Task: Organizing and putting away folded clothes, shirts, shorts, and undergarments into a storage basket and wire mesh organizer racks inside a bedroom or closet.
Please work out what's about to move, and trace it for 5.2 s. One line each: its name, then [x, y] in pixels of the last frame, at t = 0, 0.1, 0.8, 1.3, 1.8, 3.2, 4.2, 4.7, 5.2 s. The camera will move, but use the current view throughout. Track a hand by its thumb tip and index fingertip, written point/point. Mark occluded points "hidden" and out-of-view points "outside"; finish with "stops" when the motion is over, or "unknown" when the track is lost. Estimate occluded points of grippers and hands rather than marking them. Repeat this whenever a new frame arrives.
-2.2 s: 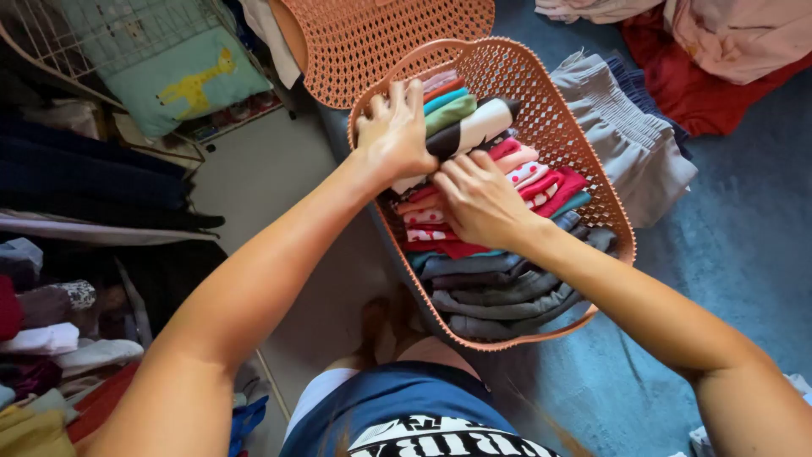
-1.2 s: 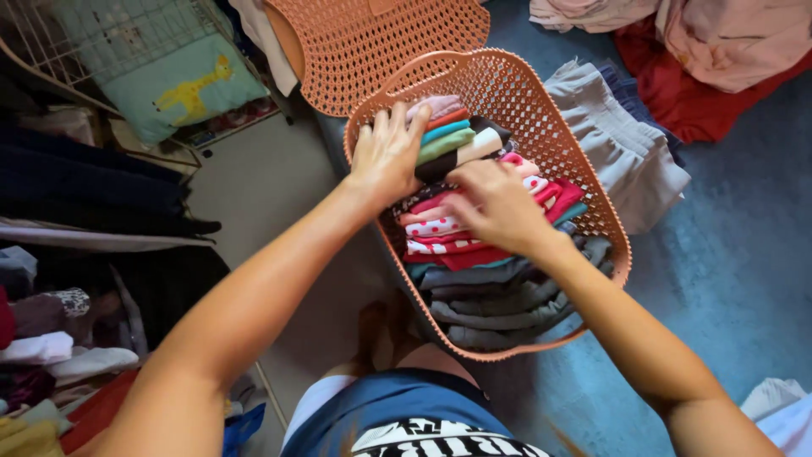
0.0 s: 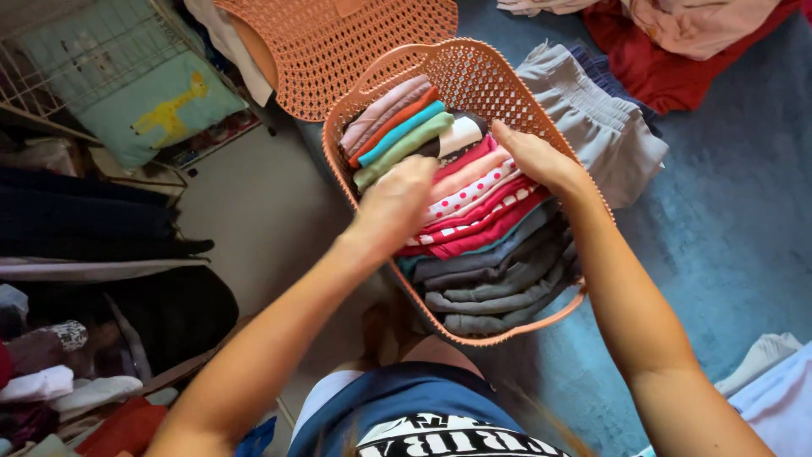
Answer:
left hand: [418, 198]/[428, 180] [397, 211]/[399, 197] [420, 244]/[418, 200] [413, 236]/[417, 214] [416, 241]/[421, 221] [427, 245]/[402, 235] [501, 219]/[507, 182] [689, 349]/[711, 341] outside
right hand: [499, 125]/[497, 140] [501, 134]/[501, 142] [497, 145]/[494, 152] [506, 149]/[498, 148] [516, 153]/[511, 153] [486, 140]/[469, 163] [511, 184]/[507, 180] [706, 344]/[702, 319] outside

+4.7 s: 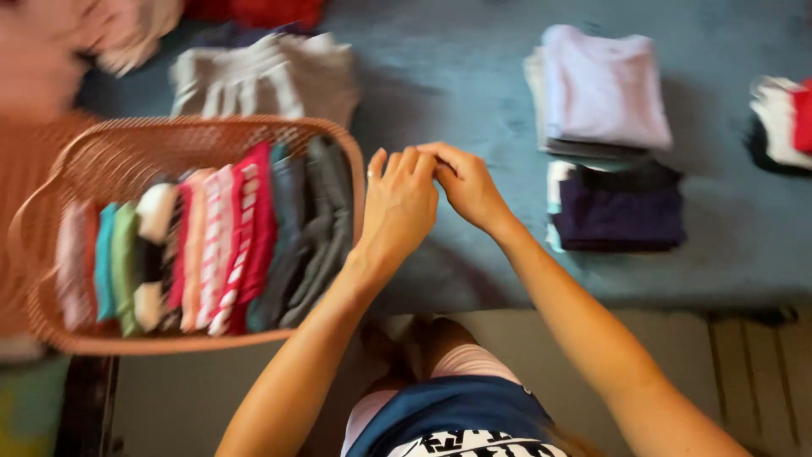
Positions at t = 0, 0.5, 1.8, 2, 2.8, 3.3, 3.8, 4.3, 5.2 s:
stack of folded red, white and black tops: [787, 123] [787, 123] [628, 88] [626, 86] outside [447, 1] outside [94, 24] [122, 60]
left hand: [426, 181]/[427, 164] [540, 199]/[548, 183] [603, 98]/[595, 127] [586, 97]/[595, 116] [513, 24]/[513, 21] [380, 13]/[397, 44] [262, 19]/[299, 27] [52, 41]/[133, 77] [253, 76]/[260, 68]
right hand: [434, 163]/[419, 151] [556, 184]/[542, 176] [655, 128]/[640, 143] [648, 136]/[629, 140] [580, 87]/[557, 72] [480, 26]/[447, 31] [377, 14]/[344, 17] [212, 82]/[178, 92] [268, 117]/[248, 122]

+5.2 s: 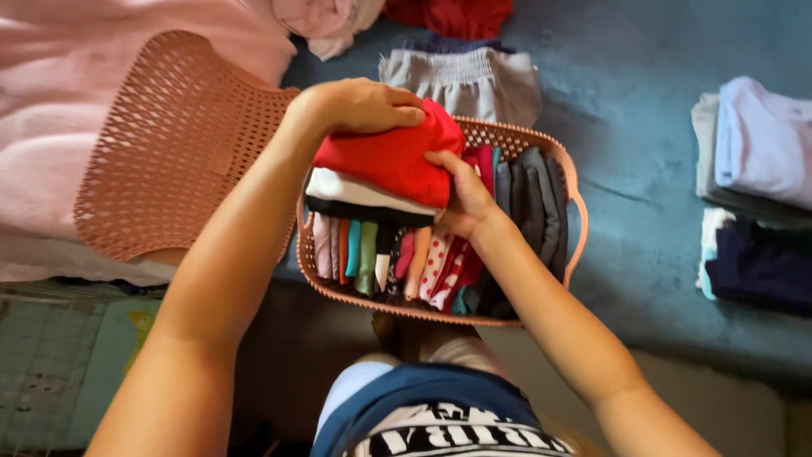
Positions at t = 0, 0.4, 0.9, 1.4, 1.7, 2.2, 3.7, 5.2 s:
stack of folded red, white and black tops: [383, 163] [391, 164] [403, 163] [427, 152] [425, 152] [429, 152] [422, 150] [418, 146]
left hand: [424, 115]/[422, 99] [421, 115]/[397, 122] [422, 105]/[399, 112] [401, 194]/[432, 105] [406, 173]/[422, 109] [401, 182]/[434, 99] [388, 154]/[413, 117] [378, 146]/[393, 114]
right hand: [429, 156]/[401, 153] [454, 142]/[414, 150] [455, 144]/[424, 147] [468, 139]/[433, 137] [452, 201]/[437, 191] [354, 245]/[352, 195] [463, 165]/[434, 119] [467, 152]/[456, 126]

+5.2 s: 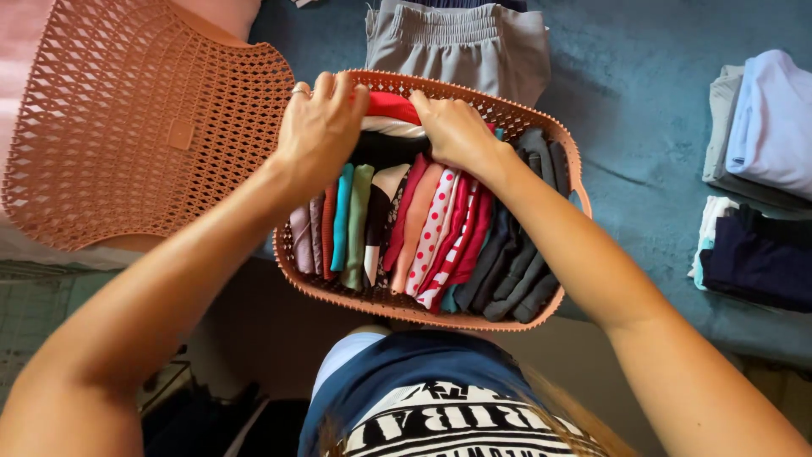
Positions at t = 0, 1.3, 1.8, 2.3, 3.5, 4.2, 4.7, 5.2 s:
stack of folded red, white and black tops: [384, 127] [341, 116] [332, 113] [356, 119] [395, 141] [412, 141] [392, 153] [367, 173]
left hand: [342, 127]/[356, 93] [380, 158]/[381, 161] [377, 128]/[360, 129] [335, 149]/[349, 72] [370, 153]/[401, 133] [394, 142]/[421, 116] [363, 135]/[376, 116] [389, 238]/[389, 237]
right hand: [436, 132]/[424, 106] [402, 136]/[372, 78] [401, 139]/[376, 76] [405, 119]/[394, 90] [403, 175]/[445, 122] [393, 194]/[397, 153] [363, 213]/[368, 174] [410, 199]/[409, 185]

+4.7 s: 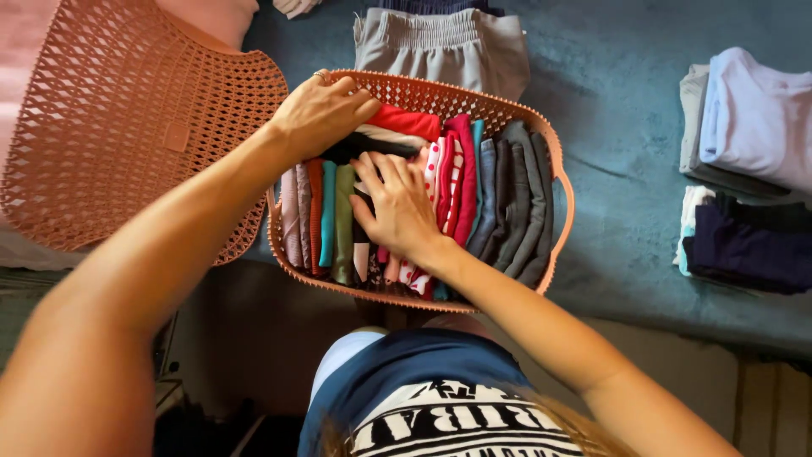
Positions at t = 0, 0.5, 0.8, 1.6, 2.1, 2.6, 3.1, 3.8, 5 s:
stack of folded red, white and black tops: [378, 132] [346, 145] stops
left hand: [353, 123]/[366, 104] [380, 225]/[379, 224] [379, 265]/[392, 256] [382, 272]/[388, 262] [351, 265]/[353, 261] [335, 264]/[342, 255] [339, 270]/[343, 265] [360, 282]/[378, 267] [354, 292]/[363, 283]
right hand: [352, 199]/[357, 160] [400, 186]/[399, 172] [413, 269]/[400, 240] [409, 246]/[399, 234] [390, 259]/[388, 250] [373, 276]/[377, 273] [365, 292]/[364, 289] [416, 280]/[398, 267] [400, 278]/[386, 277]

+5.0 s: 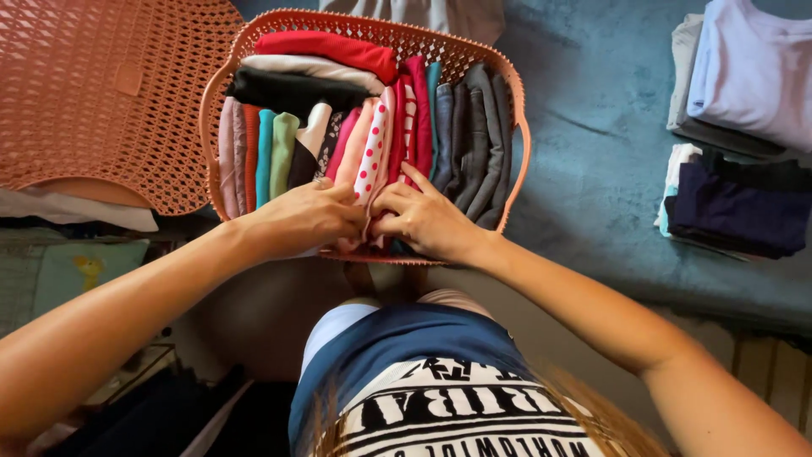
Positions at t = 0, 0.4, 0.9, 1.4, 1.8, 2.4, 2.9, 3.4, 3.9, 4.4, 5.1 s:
orange perforated basket lid: [108, 84] [108, 84] [108, 84] [108, 84] [108, 84] [108, 84] outside outside [71, 50] [396, 174] [334, 123]
left hand: [343, 250]/[353, 242] [365, 207]/[369, 199] [360, 151]/[357, 82] [361, 168]/[347, 97] [289, 117]/[283, 92] [130, 184]/[45, 182] [147, 226]/[94, 261] [113, 226]/[98, 239] [42, 100]/[53, 93] [270, 148]/[235, 128] [319, 108]/[283, 55]
right hand: [392, 238]/[377, 237] [404, 217]/[382, 211] [362, 145]/[365, 93] [376, 248]/[367, 166] [379, 262]/[380, 260] [194, 74]/[168, 9] [218, 59]/outside [225, 17]/[243, 0] outside [529, 216]/[550, 164] [424, 154]/[457, 103]

